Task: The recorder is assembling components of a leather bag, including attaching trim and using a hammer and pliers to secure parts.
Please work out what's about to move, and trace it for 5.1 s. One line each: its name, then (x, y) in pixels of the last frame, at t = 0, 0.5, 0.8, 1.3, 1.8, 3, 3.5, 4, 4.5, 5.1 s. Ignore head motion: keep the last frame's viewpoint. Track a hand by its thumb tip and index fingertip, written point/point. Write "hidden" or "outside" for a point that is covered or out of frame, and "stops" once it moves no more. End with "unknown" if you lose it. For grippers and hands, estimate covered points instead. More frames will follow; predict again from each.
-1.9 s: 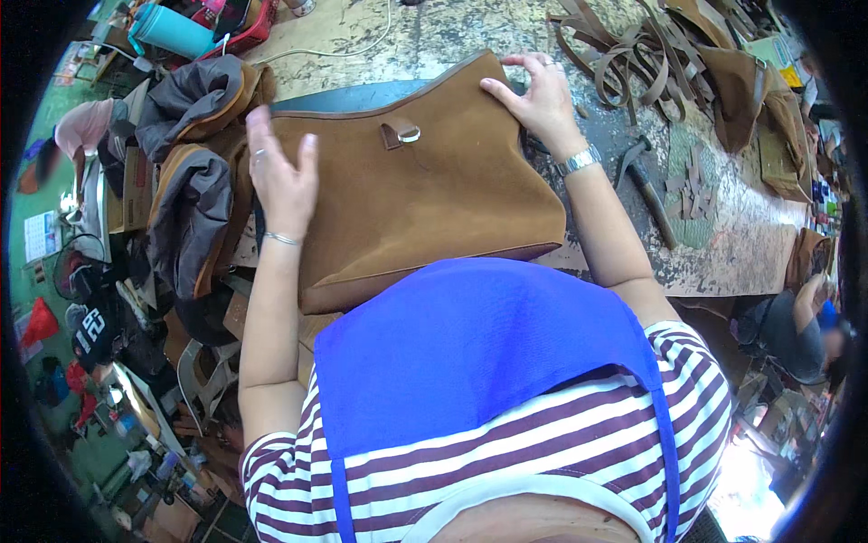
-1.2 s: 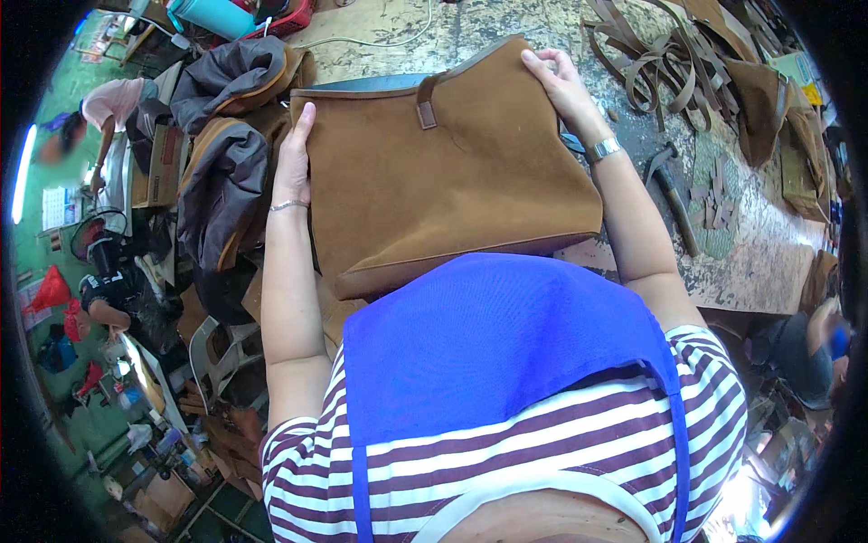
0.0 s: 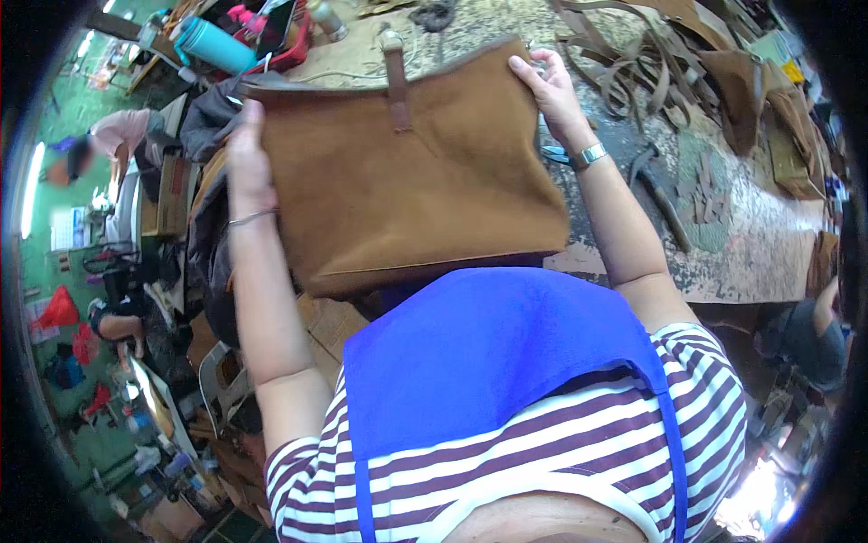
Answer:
brown suede leather bag: (407, 174) (387, 153) (404, 155) (413, 182) (410, 125) (427, 106) (395, 90) (420, 143) (377, 163) (375, 158)
hammer with dark handle: (656, 193) (639, 168) (650, 176) (532, 185) (528, 166) (509, 122) (549, 135) (587, 168) (544, 164) (520, 144)
left hand: (249, 103)/(264, 95) (396, 116)/(429, 29) (483, 116)/(487, 56) (532, 162)/(525, 92) (536, 66)/(522, 23) (545, 54)/(532, 33) outside (444, 264)/(450, 206) (386, 274)/(391, 256) (394, 260)/(387, 238)
right hand: (510, 60)/(524, 56) (627, 160)/(638, 145) (650, 188)/(657, 185) (534, 209)/(546, 196) (536, 183)/(548, 174) (509, 134)/(524, 130) (544, 169)/(546, 153) (581, 200)/(585, 182) (552, 194)/(564, 188) (529, 166)/(542, 161)

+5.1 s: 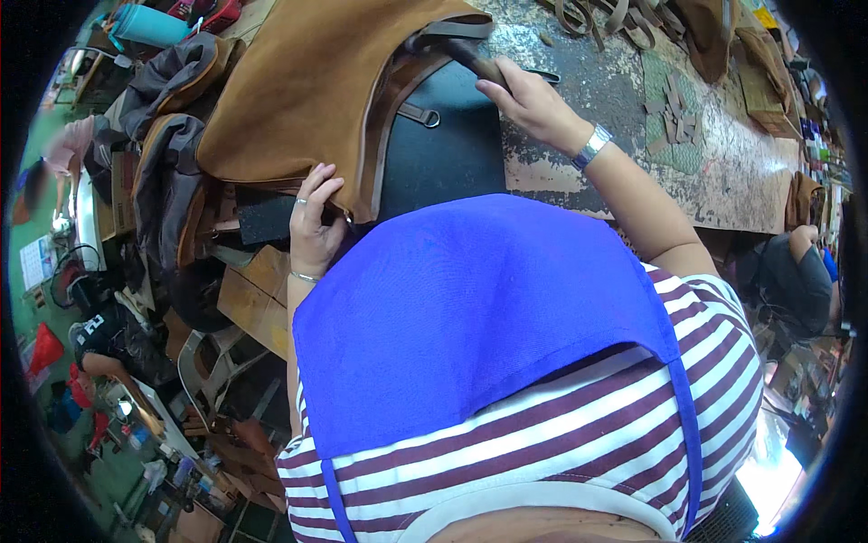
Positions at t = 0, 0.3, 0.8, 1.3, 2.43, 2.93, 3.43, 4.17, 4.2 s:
brown suede leather bag: (312, 98) (311, 98) (326, 105) (357, 82) (374, 77) (379, 65) (370, 67) (287, 99) (290, 102)
hammer with dark handle: (468, 58) (442, 96) (428, 153) (474, 68) (468, 118) (447, 125) (403, 135) (426, 32) (412, 33)
left hand: (345, 204)/(334, 180) (384, 180)/(353, 156) (338, 102)/(336, 95) outside (297, 125)/(322, 76) (323, 101)/(350, 59) (298, 93)/(318, 52) (299, 162)/(256, 137) (310, 162)/(255, 140)
right hand: (482, 84)/(495, 80) (464, 121)/(476, 105) (455, 162)/(463, 142) (480, 95)/(495, 83) (481, 139)/(496, 125) (465, 152)/(480, 133) (417, 154)/(433, 131) (434, 36)/(452, 15) (423, 43)/(439, 19)

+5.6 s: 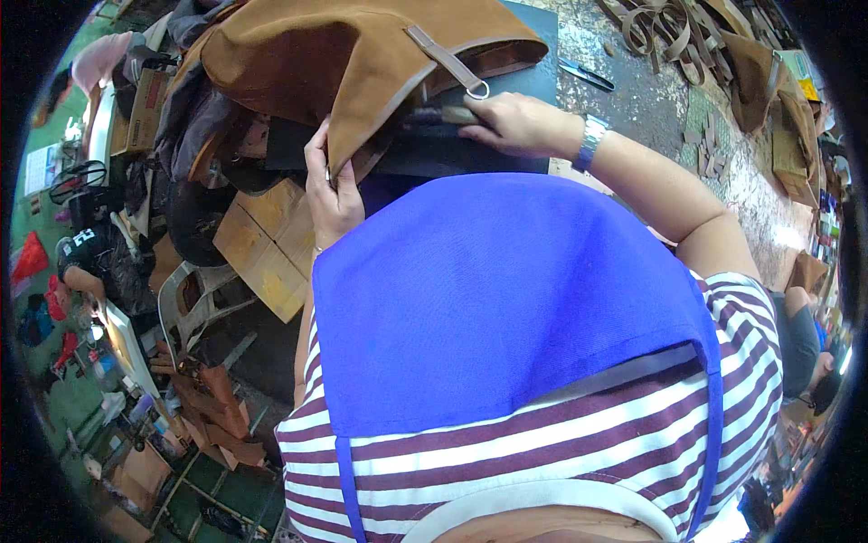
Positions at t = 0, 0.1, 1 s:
brown suede leather bag: (366, 68) (361, 66) (457, 27)
left hand: (343, 150)/(330, 123) (343, 146)/(327, 116) (389, 80)/(390, 30)
right hand: (466, 133)/(472, 113) (455, 127)/(465, 106) (512, 78)/(531, 72)

